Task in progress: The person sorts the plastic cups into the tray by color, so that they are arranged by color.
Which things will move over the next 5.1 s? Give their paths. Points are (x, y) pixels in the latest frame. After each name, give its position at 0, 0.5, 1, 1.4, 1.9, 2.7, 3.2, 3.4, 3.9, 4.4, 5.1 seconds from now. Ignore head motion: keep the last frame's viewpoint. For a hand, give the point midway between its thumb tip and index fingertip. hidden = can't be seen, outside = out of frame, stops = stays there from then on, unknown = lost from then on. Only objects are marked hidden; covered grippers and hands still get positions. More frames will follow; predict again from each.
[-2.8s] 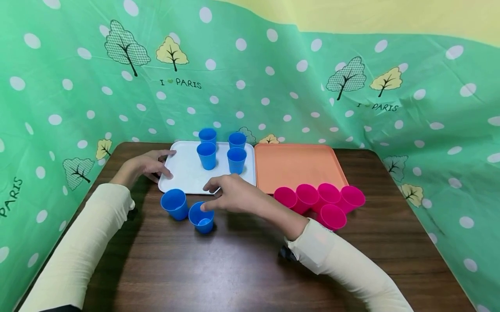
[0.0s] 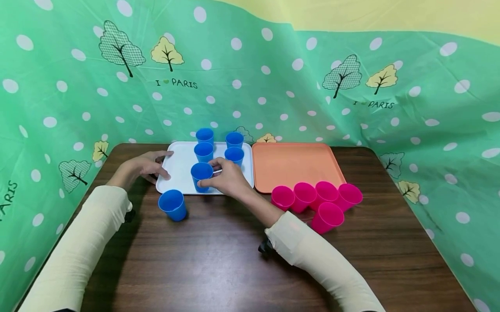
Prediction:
right hand: (210, 174) (210, 170) (209, 168) (209, 169) (211, 173) (216, 181) (207, 194) (199, 201) (184, 205) stops

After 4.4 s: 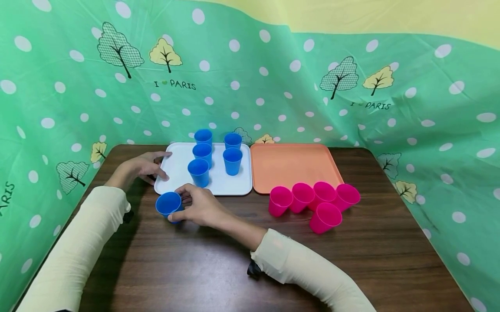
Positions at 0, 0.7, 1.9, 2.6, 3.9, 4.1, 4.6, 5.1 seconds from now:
blue plastic cup: (170, 208) (172, 209) (196, 197) (213, 184) (229, 176) stops
right hand: (178, 206) (181, 207) (205, 194) (222, 181) (238, 173) (238, 173) (240, 170) (243, 165)

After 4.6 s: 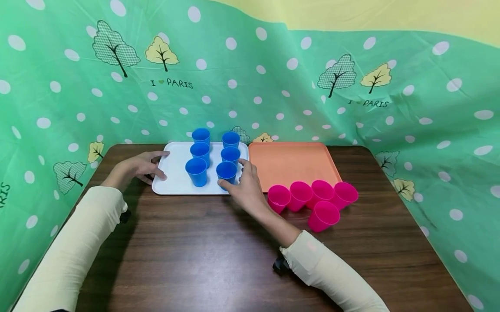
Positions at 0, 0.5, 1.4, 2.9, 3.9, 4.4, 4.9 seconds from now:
left hand: (172, 165) (172, 163) (168, 161) (158, 177) (197, 208) (218, 221) (240, 215)
right hand: (237, 169) (241, 164) (249, 159) (328, 148) (354, 161) (347, 170) (344, 172)

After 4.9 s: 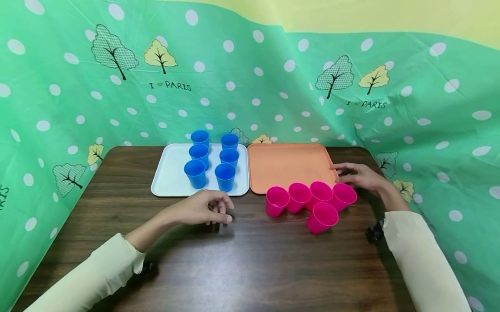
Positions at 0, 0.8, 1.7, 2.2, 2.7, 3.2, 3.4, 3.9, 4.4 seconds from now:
pink plastic cup: (277, 202) (277, 202) (278, 201) (278, 193) (277, 181) (275, 171) (273, 166) (272, 155) (271, 149)
left hand: (238, 216) (273, 198) (285, 202) (285, 192) (284, 180) (283, 169) (281, 165) (279, 156) (276, 150)

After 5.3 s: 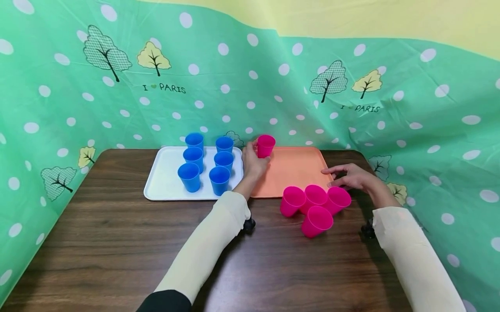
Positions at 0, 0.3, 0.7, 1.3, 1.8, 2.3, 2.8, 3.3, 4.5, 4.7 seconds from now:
pink plastic cup: (292, 201) (292, 201) (292, 201) (292, 201) (292, 201) (292, 201) (292, 201) (293, 200) (289, 180) (285, 176)
left hand: (271, 150) (270, 152) (271, 158) (281, 170) (289, 175) (297, 190) (303, 200) (300, 203) (297, 181) (292, 176)

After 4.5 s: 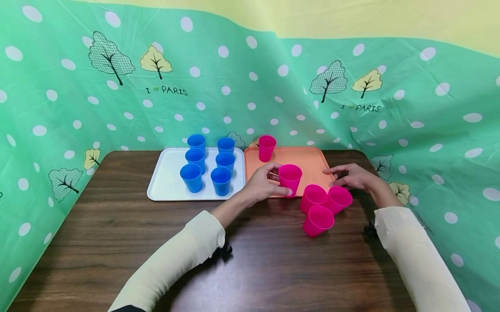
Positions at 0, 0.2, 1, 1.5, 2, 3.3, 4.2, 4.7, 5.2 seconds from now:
pink plastic cup: (290, 179) (286, 176) (284, 165) (288, 158) (290, 154) stops
left hand: (297, 180) (293, 176) (290, 167) (295, 160) (297, 157) (295, 160) (293, 167) (305, 179) (315, 194)

